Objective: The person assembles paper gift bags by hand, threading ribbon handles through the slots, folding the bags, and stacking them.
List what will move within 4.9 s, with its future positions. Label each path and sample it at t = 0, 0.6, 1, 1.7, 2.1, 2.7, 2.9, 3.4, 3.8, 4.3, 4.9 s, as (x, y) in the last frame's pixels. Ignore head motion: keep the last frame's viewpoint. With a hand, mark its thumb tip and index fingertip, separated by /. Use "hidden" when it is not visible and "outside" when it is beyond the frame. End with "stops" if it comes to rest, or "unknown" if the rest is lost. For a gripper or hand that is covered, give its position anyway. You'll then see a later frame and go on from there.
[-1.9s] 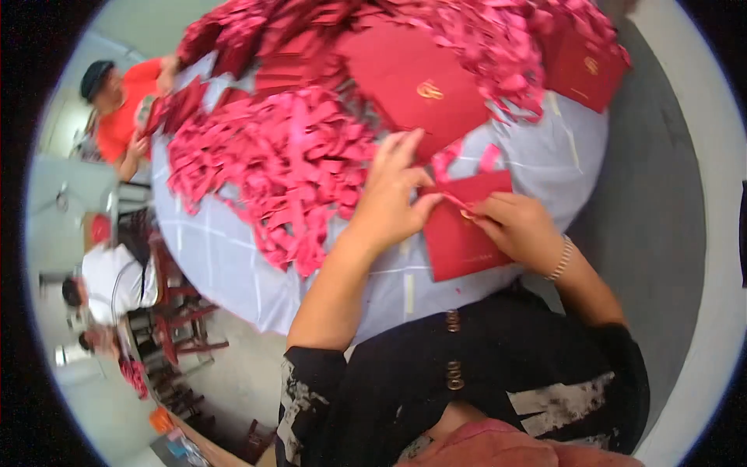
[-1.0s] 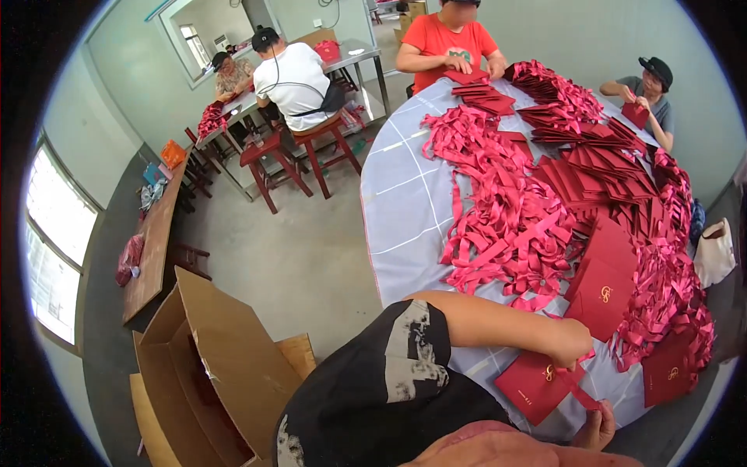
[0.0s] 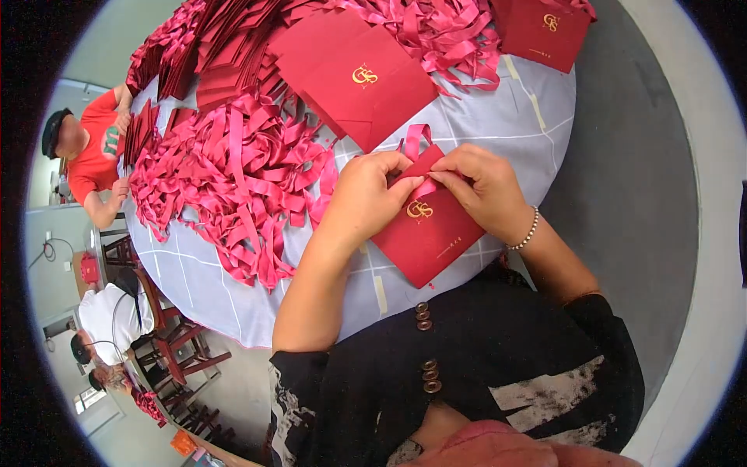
red paper gift bag with gold logo: (430, 222) (424, 221) (424, 221) (434, 223) (449, 233) (428, 266) (429, 261) (438, 258) (448, 264) (459, 278) (507, 103)
pink satin ribbon handle: (425, 188) (417, 186) (418, 192) (432, 203) (471, 202) (424, 227) (430, 242) (458, 237) (475, 245) (463, 228) (526, 68)
left hand: (419, 181)/(412, 176) (411, 176)/(404, 168) (410, 181)/(404, 172) (416, 187)/(406, 178) (421, 207)/(419, 201) (413, 305)/(428, 274) (421, 304)/(436, 273) (419, 292)/(428, 261) (417, 288)/(428, 258) (436, 265)/(428, 259) (450, 172)/(459, 125)
right hand: (439, 175)/(439, 169) (425, 168)/(430, 168) (427, 168)/(431, 168) (427, 174)/(432, 170) (435, 172)/(450, 165) (412, 158)/(405, 175) (387, 222)/(391, 235) (384, 222)/(408, 247) (372, 207)/(397, 241) (382, 157)/(409, 161) (552, 122)/(552, 121)

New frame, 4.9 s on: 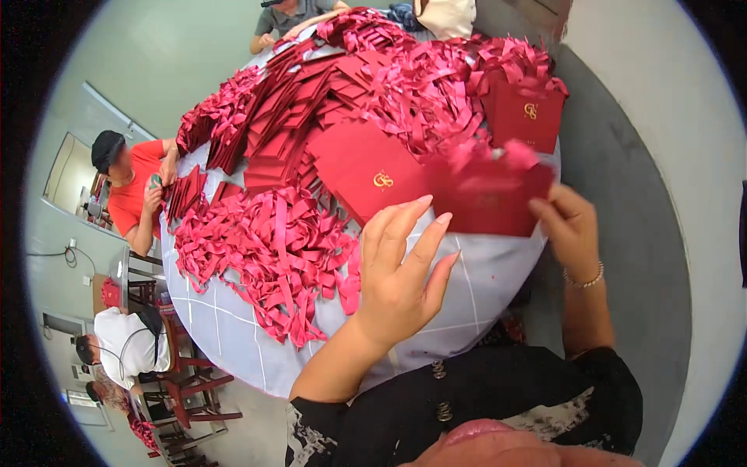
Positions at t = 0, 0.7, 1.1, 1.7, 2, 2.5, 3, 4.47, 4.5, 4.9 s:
red paper gift bag with gold logo: (488, 198) (528, 128) stops
pink satin ribbon handle: (496, 169) (534, 100) stops
red paper gift bag with gold logo: (376, 175) (376, 175) (378, 184) (391, 194) (404, 204) (393, 224) (412, 262) (405, 273) stops
left hand: (444, 256)/(445, 222) (430, 264)/(429, 247) (432, 263)/(430, 246) (434, 260)/(433, 244) (404, 242)/(399, 213) (394, 249)/(406, 233) (383, 263)/(372, 254) (388, 268)/(380, 244) stops
right hand: (529, 205)/(531, 204) (535, 180)/(545, 159) (425, 187)/(417, 162) (414, 189)/(396, 160) (428, 211)/(414, 190) (422, 230)/(421, 231) (434, 187)/(434, 183) (392, 253)/(392, 247) (391, 253)/(392, 247) (388, 259)/(389, 257)

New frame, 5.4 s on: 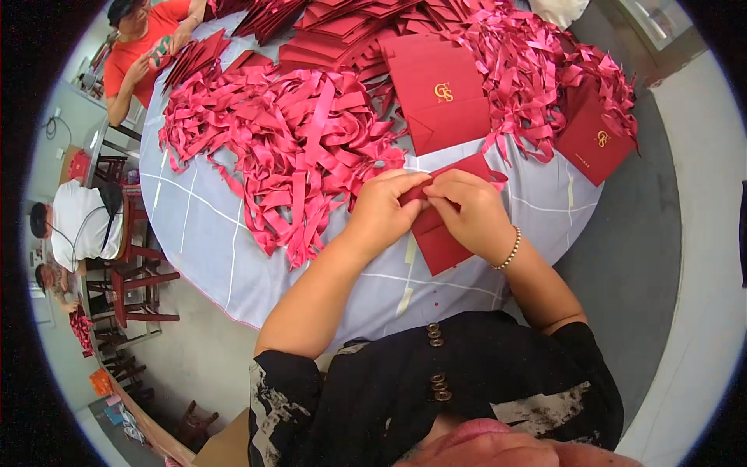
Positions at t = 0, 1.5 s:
pink satin ribbon handle: (496, 179) (450, 194)
left hand: (418, 201)/(426, 176) (414, 190)/(406, 186)
right hand: (432, 196)/(434, 187) (492, 203)/(493, 203)

